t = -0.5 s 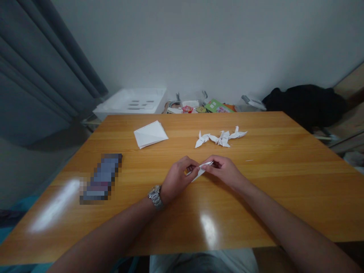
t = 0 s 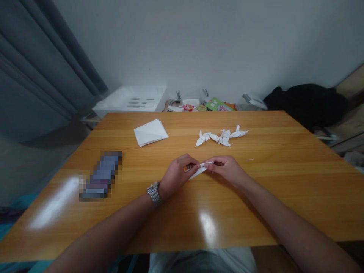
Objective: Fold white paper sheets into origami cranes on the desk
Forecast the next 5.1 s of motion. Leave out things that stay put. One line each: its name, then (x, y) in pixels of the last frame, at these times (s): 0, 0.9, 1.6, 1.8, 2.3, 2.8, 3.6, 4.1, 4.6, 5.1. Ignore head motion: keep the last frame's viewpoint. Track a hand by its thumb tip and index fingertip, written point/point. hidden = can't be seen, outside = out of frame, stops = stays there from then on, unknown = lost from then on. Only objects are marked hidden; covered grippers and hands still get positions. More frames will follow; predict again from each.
partly folded white origami paper: (201, 169) (201, 170) (201, 167) (202, 165) (202, 171) (196, 163) (205, 162) (204, 164) (200, 170) (200, 170)
left hand: (201, 167)/(199, 168) (199, 167)/(199, 170) (201, 166)/(200, 168) (201, 165)/(199, 168) (204, 171)/(201, 171) (200, 164)/(197, 165) (200, 174)/(205, 163) (201, 174)/(205, 164) (199, 176)/(202, 170) (198, 176)/(200, 167)
right hand: (205, 166)/(202, 166) (203, 168)/(203, 168) (211, 156)/(209, 160) (206, 162)/(205, 162) (204, 164)/(206, 169) (202, 168)/(203, 171) (205, 165)/(212, 171) (207, 167)/(200, 164) (206, 171)/(197, 168) (204, 172)/(199, 171)

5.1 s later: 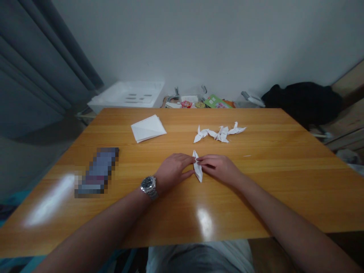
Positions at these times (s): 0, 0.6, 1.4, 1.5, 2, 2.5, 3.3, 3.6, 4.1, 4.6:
partly folded white origami paper: (197, 166) (197, 165) (197, 165) (197, 165) (197, 164) (195, 163) (190, 161) (191, 158) (193, 158) (194, 159)
left hand: (195, 172)/(198, 163) (195, 168)/(198, 165) (195, 164)/(195, 164) (196, 163)/(195, 164) (195, 161)/(194, 159) (194, 159)/(193, 153) (189, 157)/(192, 154) (191, 158)/(191, 154) (192, 160)/(193, 158) (196, 161)/(195, 157)
right hand: (202, 168)/(196, 167) (200, 167)/(197, 166) (199, 162)/(199, 163) (199, 162)/(199, 163) (199, 161)/(198, 155) (199, 161)/(194, 159) (198, 167)/(191, 159) (198, 166)/(193, 159) (201, 160)/(201, 160) (203, 159)/(202, 159)

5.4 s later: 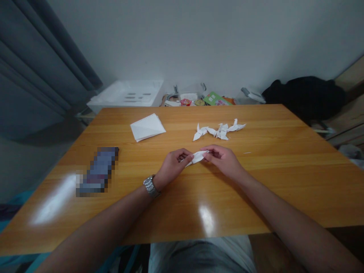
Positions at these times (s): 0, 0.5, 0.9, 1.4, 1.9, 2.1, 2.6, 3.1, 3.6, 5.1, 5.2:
left hand: (195, 156)/(193, 160) (195, 157)/(194, 160) (194, 155)/(192, 159) (197, 157)/(195, 162) (198, 159)/(196, 163) (198, 160)/(196, 163) (198, 161)/(196, 164) (197, 159)/(195, 163) (197, 158)/(194, 159) (190, 152)/(187, 151) (190, 153)/(187, 152)
right hand: (204, 155)/(200, 151) (204, 155)/(201, 152) (198, 163)/(198, 157) (200, 158)/(200, 160) (200, 160)/(200, 160) (199, 161)/(201, 162) (199, 160)/(202, 164) (199, 161)/(202, 163) (199, 163)/(202, 166) (200, 163)/(192, 157) (202, 161)/(192, 158)

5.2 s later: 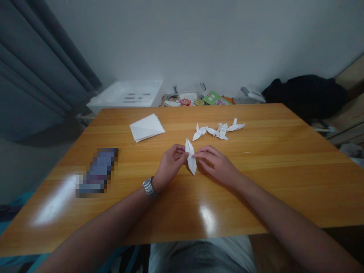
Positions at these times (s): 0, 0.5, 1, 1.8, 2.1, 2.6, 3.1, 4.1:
partly folded white origami paper: (191, 156) (191, 163) (192, 164) (194, 162) (194, 163) (194, 162) (194, 158) (193, 157)
left hand: (189, 153)/(186, 152) (190, 160)/(190, 158) (189, 160)/(190, 158) (193, 164)/(194, 161) (193, 164)/(192, 163) (192, 164)/(192, 163) (194, 164)/(192, 164) (191, 160)/(191, 158)
right hand: (201, 161)/(192, 158) (198, 166)/(192, 165) (199, 165)/(192, 164) (199, 163)/(195, 163) (198, 165)/(194, 164) (197, 166)/(195, 166) (196, 164)/(197, 165) (197, 161)/(194, 160)

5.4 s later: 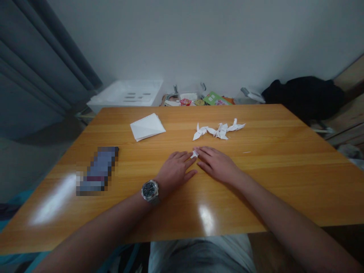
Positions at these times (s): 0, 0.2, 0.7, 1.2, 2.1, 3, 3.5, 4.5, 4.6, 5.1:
partly folded white origami paper: (195, 154) (195, 154) (195, 155) (195, 154) (196, 154) (194, 161) stops
left hand: (196, 171)/(197, 159) (195, 172)/(197, 159) (196, 172)/(197, 158) (195, 172)/(196, 160) (195, 171)/(196, 159) (192, 164)/(194, 159) stops
right hand: (199, 163)/(193, 151) (198, 165)/(193, 152) (198, 165)/(193, 152) (198, 165)/(195, 149) (201, 161)/(200, 145) (199, 164)/(197, 165) (199, 164)/(197, 164) stops

